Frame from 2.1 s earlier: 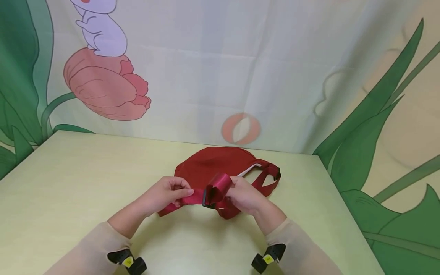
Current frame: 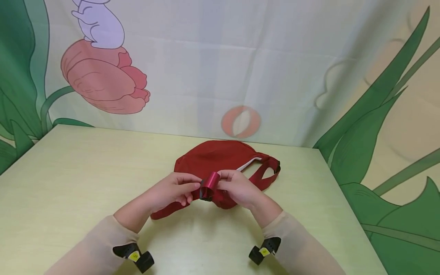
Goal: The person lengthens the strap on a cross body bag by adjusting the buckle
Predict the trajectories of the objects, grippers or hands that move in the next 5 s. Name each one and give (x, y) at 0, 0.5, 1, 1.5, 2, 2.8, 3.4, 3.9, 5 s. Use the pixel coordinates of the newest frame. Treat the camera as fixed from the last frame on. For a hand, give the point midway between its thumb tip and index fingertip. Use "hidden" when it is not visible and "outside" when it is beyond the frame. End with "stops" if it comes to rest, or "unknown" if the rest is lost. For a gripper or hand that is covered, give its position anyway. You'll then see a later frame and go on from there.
red cross body bag: (215, 160) (215, 160) (215, 161) (216, 161) (215, 161) (215, 161) (209, 156) (205, 159) (204, 159)
left hand: (203, 182) (199, 184) (199, 184) (201, 186) (203, 185) (179, 182) (144, 160) (168, 174) (202, 184)
right hand: (211, 179) (210, 181) (214, 181) (214, 182) (212, 181) (219, 178) (229, 165) (213, 176) (207, 181)

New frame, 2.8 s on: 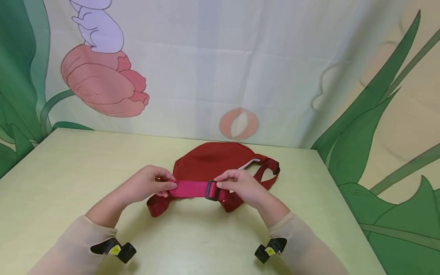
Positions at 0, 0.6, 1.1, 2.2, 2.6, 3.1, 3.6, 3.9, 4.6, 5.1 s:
red cross body bag: (214, 163) (207, 157) (204, 160) stops
left hand: (179, 184) (143, 162) (167, 175) (201, 185) stops
right hand: (217, 179) (228, 166) (212, 177) (206, 182) (205, 182) (203, 180) (206, 182) (204, 182) (206, 181) (207, 180)

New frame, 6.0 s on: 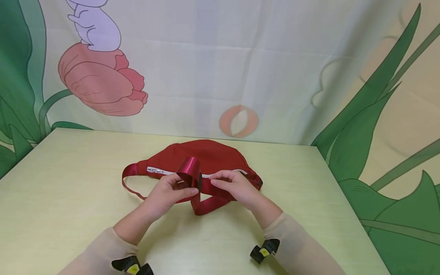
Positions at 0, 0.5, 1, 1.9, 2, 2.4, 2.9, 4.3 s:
left hand: (200, 180) (205, 181) (207, 182) (208, 182) (209, 182) (209, 184) (209, 185) (197, 187)

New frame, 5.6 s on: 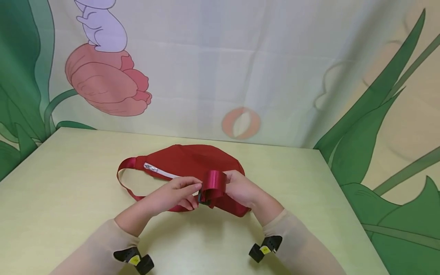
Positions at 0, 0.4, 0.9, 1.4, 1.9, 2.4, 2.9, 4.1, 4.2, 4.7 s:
left hand: (204, 184) (201, 186) (199, 185) (199, 185) (199, 186) (199, 184) (199, 184) (198, 184) (200, 185) (193, 185)

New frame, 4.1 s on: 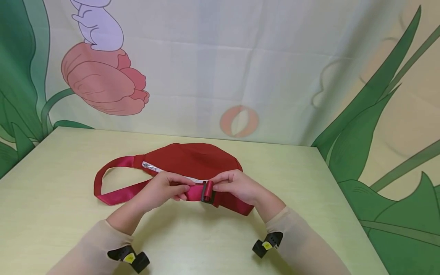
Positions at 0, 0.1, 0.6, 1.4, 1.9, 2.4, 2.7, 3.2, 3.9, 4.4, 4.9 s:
left hand: (196, 183) (198, 184) (191, 184) (209, 189) (196, 177) (191, 177) (194, 178) (185, 167) (209, 178) (206, 180) (209, 188)
right hand: (210, 181) (209, 182) (211, 183) (214, 182) (238, 195) (241, 177) (249, 161) (259, 154) (262, 142) (254, 177) (215, 187)

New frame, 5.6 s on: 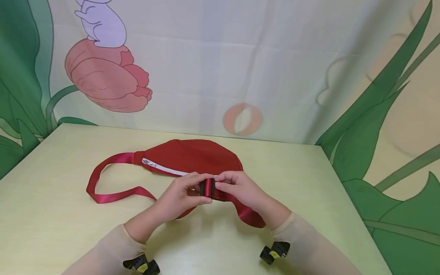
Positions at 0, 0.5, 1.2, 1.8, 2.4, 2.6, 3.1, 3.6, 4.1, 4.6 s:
left hand: (214, 186) (213, 185) (213, 184) (210, 181) (210, 179) (212, 180) (213, 177) stops

